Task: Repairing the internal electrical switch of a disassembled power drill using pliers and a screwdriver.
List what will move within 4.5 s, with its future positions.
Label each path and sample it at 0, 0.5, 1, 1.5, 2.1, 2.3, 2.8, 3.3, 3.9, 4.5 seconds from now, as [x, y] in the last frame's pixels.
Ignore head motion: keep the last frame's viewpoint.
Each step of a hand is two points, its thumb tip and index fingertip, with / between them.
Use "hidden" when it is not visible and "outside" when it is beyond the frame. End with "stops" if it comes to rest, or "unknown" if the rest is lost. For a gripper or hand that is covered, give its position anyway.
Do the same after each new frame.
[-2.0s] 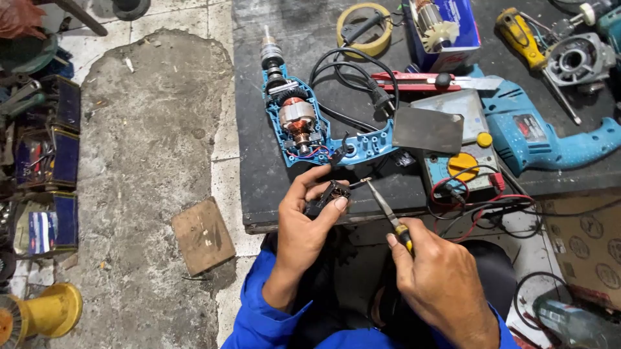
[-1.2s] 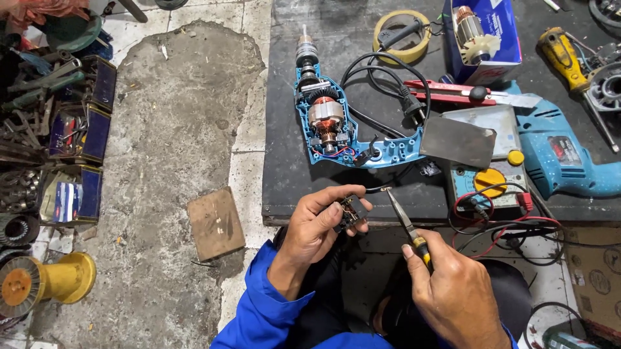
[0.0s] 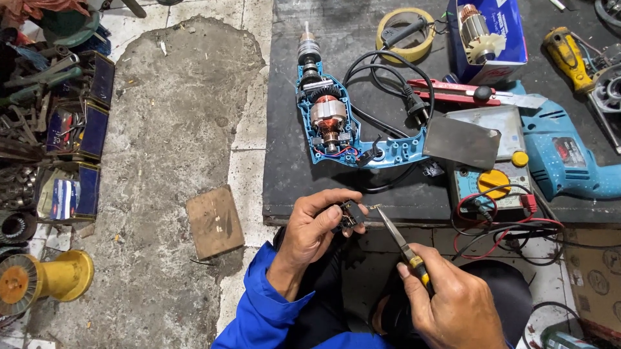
black trigger switch: [349, 214] [349, 215] [348, 211] [348, 204] [351, 202] [352, 203] [354, 204] [348, 200] [340, 197] [328, 197]
yellow and black needle-nose pliers: [408, 252] [400, 263] [397, 262] [397, 254] [401, 253] [402, 253] [404, 247] [406, 246] [401, 250] [405, 200]
small brass switch contact: [375, 207] [363, 218] [361, 218] [364, 212] [365, 206] [366, 205] [371, 203] [372, 201] hidden hidden
left hand: [340, 209]/[359, 195] [339, 210]/[358, 197] [339, 208]/[355, 192] [344, 209]/[354, 184] [352, 210]/[356, 182] [356, 211]/[358, 181] [363, 213]/[358, 179] [365, 216]/[353, 174] [360, 204]/[342, 169] [347, 203]/[334, 172]
right hand: [405, 271]/[409, 249] [399, 279]/[404, 254] [397, 280]/[400, 253] [403, 275]/[403, 247] [405, 270]/[404, 241] [406, 271]/[405, 241] [402, 263]/[404, 241] [402, 263]/[406, 240] [400, 263]/[404, 242] [400, 215]/[412, 191]

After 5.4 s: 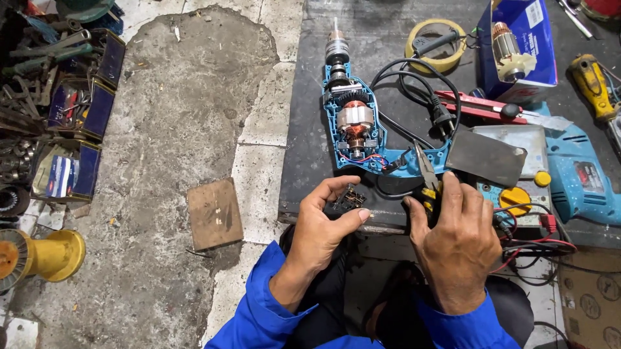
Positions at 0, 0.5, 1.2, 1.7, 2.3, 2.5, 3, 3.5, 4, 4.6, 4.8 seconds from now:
black trigger switch: [347, 202] [352, 202] [355, 203] [359, 195] [358, 199] [356, 203] [357, 202] [360, 202] [361, 202] [374, 217] [373, 220]
yellow and black needle-nose pliers: [430, 186] [443, 177] stops
small brass switch contact: hidden hidden hidden hidden hidden hidden [374, 212] [378, 202] [379, 200] hidden hidden
left hand: [367, 212]/[360, 181] [368, 214]/[366, 186] [369, 218]/[369, 186] [375, 208]/[371, 180] [362, 205]/[359, 189] [361, 207]/[361, 194] [358, 202]/[366, 189] [366, 221]/[371, 181] [359, 225]/[370, 180] [386, 249]/[375, 183] [387, 254]/[376, 193]
right hand: [409, 198]/[449, 175] [419, 187]/[455, 166] [428, 188]/[458, 169] [388, 220]/[391, 210] [391, 211]/[385, 207] [389, 211]/[385, 206] [383, 213]/[381, 209] [388, 206]/[386, 201] [388, 203]/[387, 198] [397, 205]/[395, 202] [396, 207]/[393, 204]

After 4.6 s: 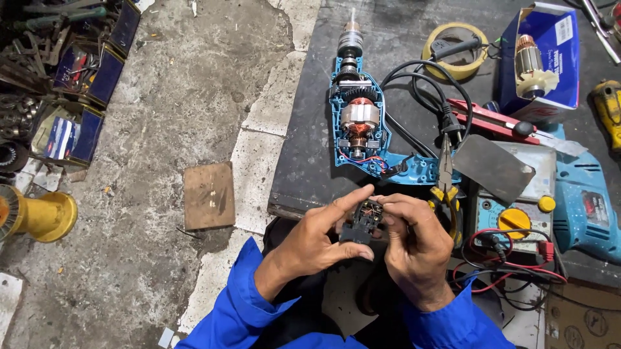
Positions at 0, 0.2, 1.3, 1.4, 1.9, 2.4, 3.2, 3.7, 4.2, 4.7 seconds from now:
black trigger switch: [363, 221] [361, 225] [363, 226] [363, 224] [354, 216] [346, 211] [354, 207] [349, 207] [346, 199] [361, 207]
yellow and black needle-nose pliers: [444, 188] [444, 188] [444, 188] [444, 188] [444, 188] [444, 188] [441, 190] [447, 202] [420, 227] [400, 229]
left hand: [371, 256]/[369, 186] [371, 261]/[368, 197] [376, 258]/[370, 202] [375, 254]/[369, 199] [363, 235]/[359, 192] [358, 228]/[354, 186] [369, 229]/[359, 182] [355, 224]/[359, 173] [354, 212]/[342, 189] [366, 224]/[354, 174]
right hand: [388, 213]/[386, 208] [387, 214]/[385, 210] [385, 213]/[383, 209] [387, 211]/[385, 207] [382, 203]/[382, 200] [387, 206]/[379, 202] [408, 209]/[454, 181] [434, 207]/[458, 186] [410, 234]/[422, 212] [388, 239]/[391, 209]

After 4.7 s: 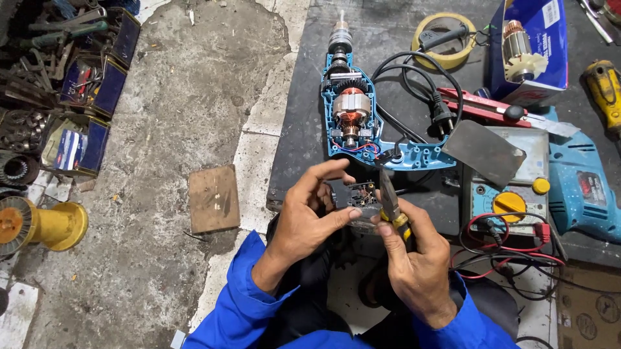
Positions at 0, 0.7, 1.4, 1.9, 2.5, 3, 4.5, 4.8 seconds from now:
black trigger switch: [354, 195] [310, 177] [308, 174] [319, 176] [335, 179] [334, 180] [317, 176] [311, 174]
yellow and black needle-nose pliers: [394, 215] [364, 230] [353, 237] [355, 236] [364, 237] [363, 238] [356, 239] [358, 240]
left hand: [360, 212]/[346, 163] [302, 181]/[312, 136] [295, 180]/[316, 139] [292, 163]/[333, 147] [315, 170]/[349, 159] [310, 171]/[349, 159] [291, 170]/[327, 151] [287, 165]/[313, 141]
right hand: [382, 225]/[384, 196] [361, 242]/[351, 234] [353, 248]/[341, 239] [356, 247]/[340, 238] [366, 248]/[348, 241] [364, 248]/[358, 259] [358, 250]/[340, 235] [362, 252]/[343, 237]

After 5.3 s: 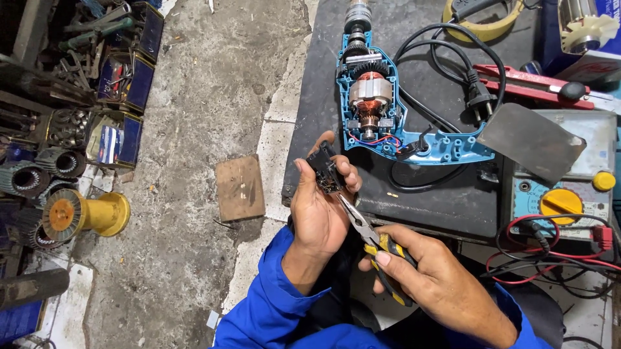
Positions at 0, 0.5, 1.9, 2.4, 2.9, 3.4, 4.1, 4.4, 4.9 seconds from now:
black trigger switch: [325, 169] [328, 170] [331, 166] [354, 177] [388, 197] [396, 207] stops
yellow and black needle-nose pliers: [375, 242] [376, 241] [378, 238] [423, 209] [433, 207] [444, 210] [444, 207] [439, 206] [436, 208]
left hand: [300, 161]/[330, 136] [303, 164]/[331, 138] [307, 161]/[331, 136] [337, 176]/[331, 134] [386, 205]/[369, 166] [338, 173]/[405, 173] [352, 166]/[417, 186] [361, 169]/[413, 192] [374, 173]/[411, 195]
right hand: [379, 255]/[360, 237] [380, 254]/[361, 236] [381, 252]/[364, 235] [401, 225]/[409, 206] [401, 219]/[427, 186] [417, 219]/[432, 192] [407, 218]/[426, 199] [403, 218]/[424, 194] [401, 218]/[420, 197]

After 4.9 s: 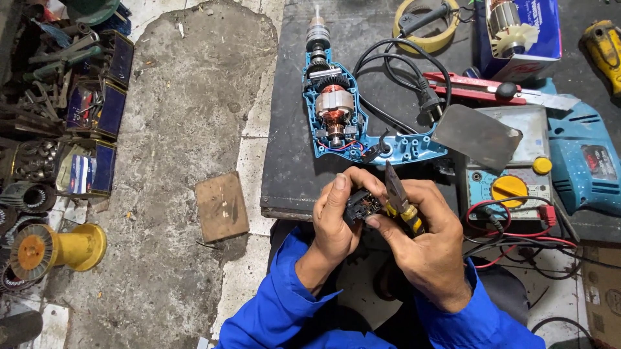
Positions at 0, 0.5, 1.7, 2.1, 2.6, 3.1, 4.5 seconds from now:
black trigger switch: [361, 207] [363, 205] [363, 206] [358, 205] [355, 207] [351, 211] [353, 190]
yellow and black needle-nose pliers: [401, 205] [403, 203] [403, 202] [442, 188] [470, 190] [476, 187] [543, 228]
left hand: [341, 177]/[377, 194] [345, 176]/[379, 190] [340, 173]/[381, 191] [335, 174]/[377, 188] [330, 176]/[375, 191] [327, 178]/[375, 192] [333, 169]/[368, 167]
right hand: [371, 217]/[385, 196] [374, 215]/[388, 192] [373, 216]/[390, 192] [431, 198]/[483, 152] [452, 254]/[503, 157] [478, 229]/[496, 156] [479, 233]/[507, 206]

